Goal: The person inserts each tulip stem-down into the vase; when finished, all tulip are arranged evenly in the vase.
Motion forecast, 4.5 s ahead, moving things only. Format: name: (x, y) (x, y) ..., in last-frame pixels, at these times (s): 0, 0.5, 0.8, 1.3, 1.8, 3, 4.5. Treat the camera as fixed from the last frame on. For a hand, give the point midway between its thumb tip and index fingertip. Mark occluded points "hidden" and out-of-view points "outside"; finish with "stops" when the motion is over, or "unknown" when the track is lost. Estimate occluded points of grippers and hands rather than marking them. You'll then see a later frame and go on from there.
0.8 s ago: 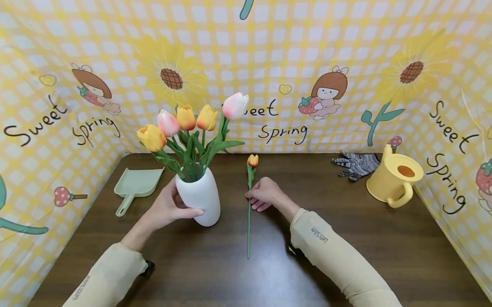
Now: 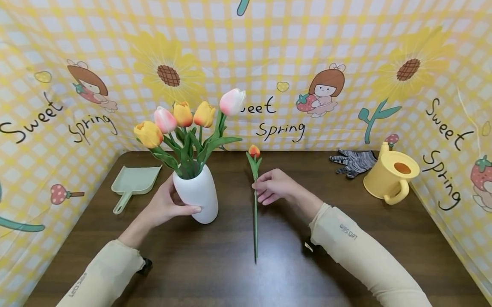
yellow-orange tulip with green stem: (255, 192) (265, 181) (273, 175) (281, 176) (284, 176) (281, 149) (215, 153)
right hand: (245, 186) (257, 171) (266, 169) (275, 172) (274, 176) (267, 151) (204, 162)

